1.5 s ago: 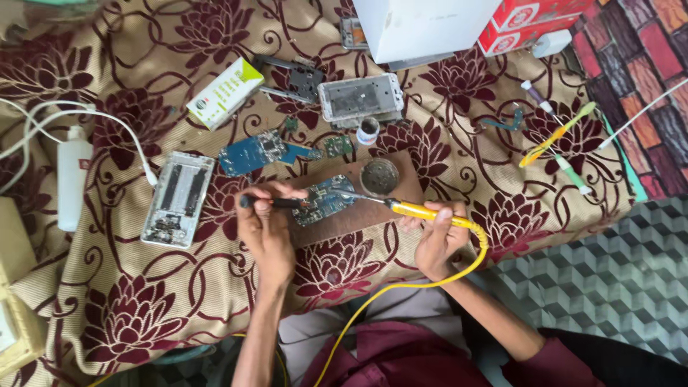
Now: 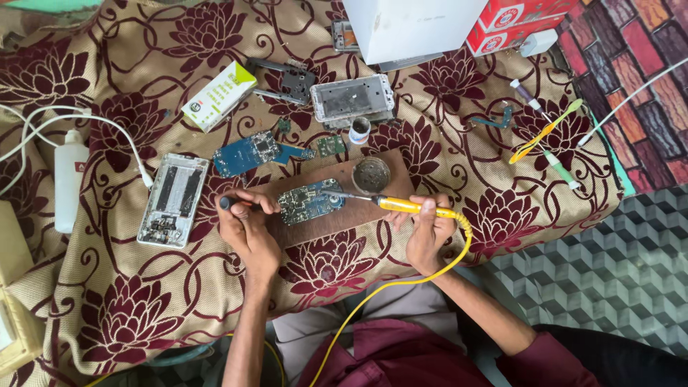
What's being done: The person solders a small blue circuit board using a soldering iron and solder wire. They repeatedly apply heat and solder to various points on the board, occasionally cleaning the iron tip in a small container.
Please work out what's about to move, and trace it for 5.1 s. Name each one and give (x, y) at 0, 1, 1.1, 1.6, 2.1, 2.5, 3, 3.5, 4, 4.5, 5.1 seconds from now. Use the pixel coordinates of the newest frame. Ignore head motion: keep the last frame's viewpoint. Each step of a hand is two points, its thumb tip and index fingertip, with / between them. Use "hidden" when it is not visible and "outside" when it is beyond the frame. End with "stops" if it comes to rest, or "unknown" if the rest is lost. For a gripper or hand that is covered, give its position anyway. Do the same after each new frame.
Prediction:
black-handled screwdriver: (249, 205) (269, 193) (268, 194) (254, 205) (248, 215) stops
left hand: (231, 207)/(249, 198) (252, 193)/(269, 186) (252, 193)/(269, 185) (234, 209)/(253, 200) (232, 222)/(246, 209) (229, 220)/(247, 211) (228, 220)/(245, 210) (237, 223)/(250, 211) (238, 225)/(250, 212) stops

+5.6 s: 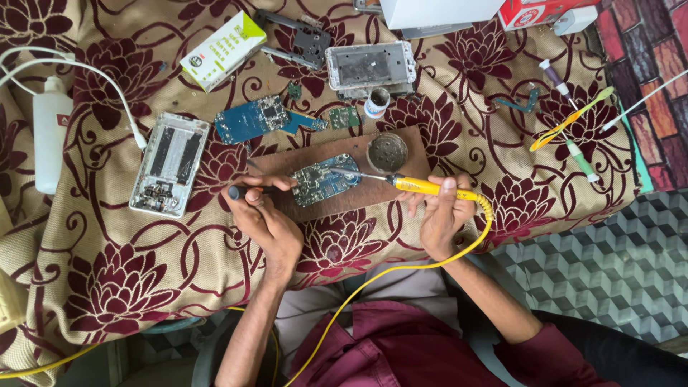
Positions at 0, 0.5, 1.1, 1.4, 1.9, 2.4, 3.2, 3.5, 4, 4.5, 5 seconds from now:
yellow soldering iron: (415, 185) (416, 184) (403, 198) (402, 200) (402, 195) (403, 189) (407, 180) stops
right hand: (449, 182)/(433, 182) (453, 184)/(434, 182) (432, 208)/(420, 196) (429, 212)/(421, 197) (424, 205)/(414, 195) (430, 206)/(421, 191) (439, 188)/(425, 180) (446, 186)/(429, 182) (446, 184)/(430, 182) (435, 185)/(420, 181) (441, 184)/(424, 180)

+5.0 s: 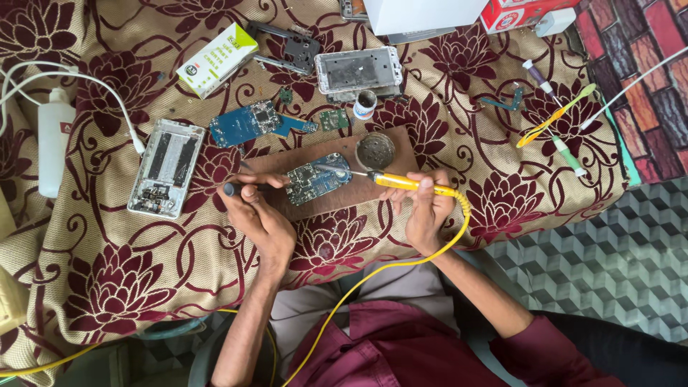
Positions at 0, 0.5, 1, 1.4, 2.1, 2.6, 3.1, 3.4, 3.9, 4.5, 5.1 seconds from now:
yellow soldering iron: (396, 182) (398, 183) (397, 182) (397, 184) (404, 184) (408, 183) (438, 166) (444, 168) (434, 173) (437, 169) (435, 167)
small blue circuit board: (317, 178) (317, 181) (316, 178) (315, 176) (317, 178) (316, 179) (315, 178) (319, 183) (316, 179) (302, 170) (304, 168)
black-handled screwdriver: (251, 187) (249, 191) (250, 189) (249, 187) (287, 187) (297, 183) (293, 184) (302, 182) (299, 184) (285, 178) (269, 176)
left hand: (244, 190)/(254, 183) (245, 191)/(254, 184) (246, 190)/(256, 183) (245, 189)/(253, 182) (293, 199)/(318, 194) (285, 231)/(303, 202) (308, 213)/(312, 198) (299, 206)/(295, 198) (299, 199)/(279, 194) (294, 193)/(269, 175) (275, 188)/(246, 172)
right hand: (428, 182)/(412, 179) (431, 183)/(416, 180) (431, 183)/(414, 180) (432, 183)/(416, 181) (440, 184)/(422, 182) (443, 185)/(427, 183) (485, 170)/(462, 165) (487, 174)/(464, 171) (467, 168)/(455, 175) (468, 162)/(458, 168) (460, 164)/(455, 171)

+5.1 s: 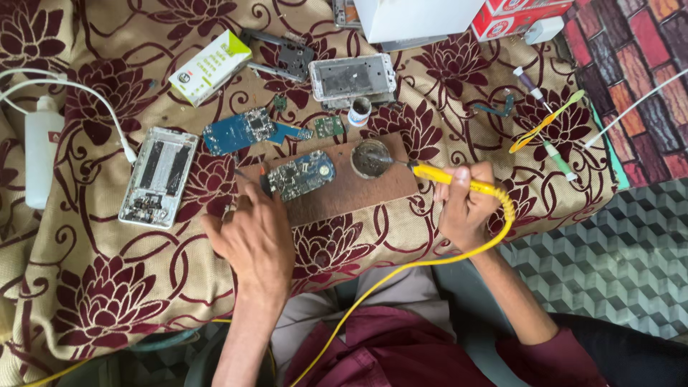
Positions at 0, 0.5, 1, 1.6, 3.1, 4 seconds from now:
yellow soldering iron: (433, 173) (429, 172) (431, 172) (435, 164) (433, 193) (435, 191)
left hand: (272, 196)/(242, 180) (285, 180)/(302, 166) (286, 180)/(299, 169) (283, 179)/(297, 168) (287, 164)/(293, 167) (286, 159)/(299, 158)
right hand: (459, 170)/(453, 177) (454, 168)/(448, 176) (458, 165)/(450, 177) (469, 157)/(458, 169) (474, 193)/(462, 197) (479, 191)/(465, 195)

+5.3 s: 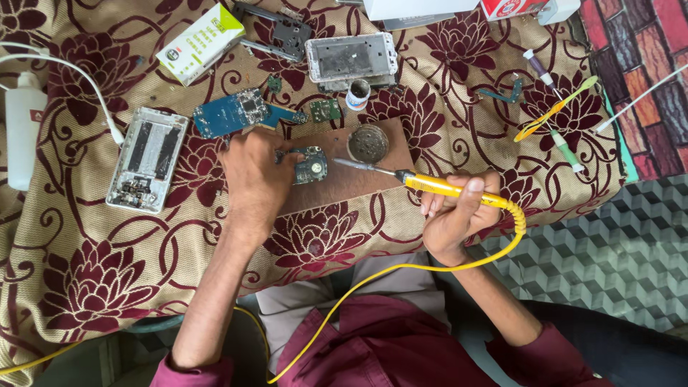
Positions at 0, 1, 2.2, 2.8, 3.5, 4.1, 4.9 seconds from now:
small blue circuit board: (301, 167) (307, 167) (317, 174) stops
left hand: (295, 152)/(286, 151) (269, 183)/(289, 166) (288, 183)/(304, 163) (294, 185)/(310, 169) (289, 182)/(311, 165) (299, 190)/(319, 168) (294, 166)/(301, 160)
right hand: (479, 182)/(459, 187) (480, 177)/(455, 179) (456, 182)/(437, 179) (464, 181)/(442, 178) (466, 179)/(446, 177) (469, 176)/(449, 175) (469, 175)/(451, 172)

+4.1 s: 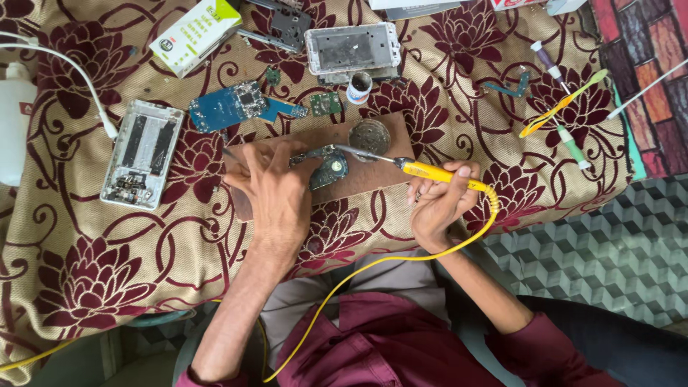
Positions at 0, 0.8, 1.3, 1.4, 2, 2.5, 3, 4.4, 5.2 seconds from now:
black-handled screwdriver: hidden hidden hidden hidden (309, 159) (308, 163) (303, 162) (269, 162) (264, 163)
left hand: (296, 183)/(317, 162) (290, 159)/(298, 153) (299, 156)/(299, 155) (296, 157)/(299, 153) (293, 157)/(298, 152) (298, 156)/(308, 153) (285, 176)/(306, 157) (289, 182)/(307, 160) (301, 186)/(323, 172)

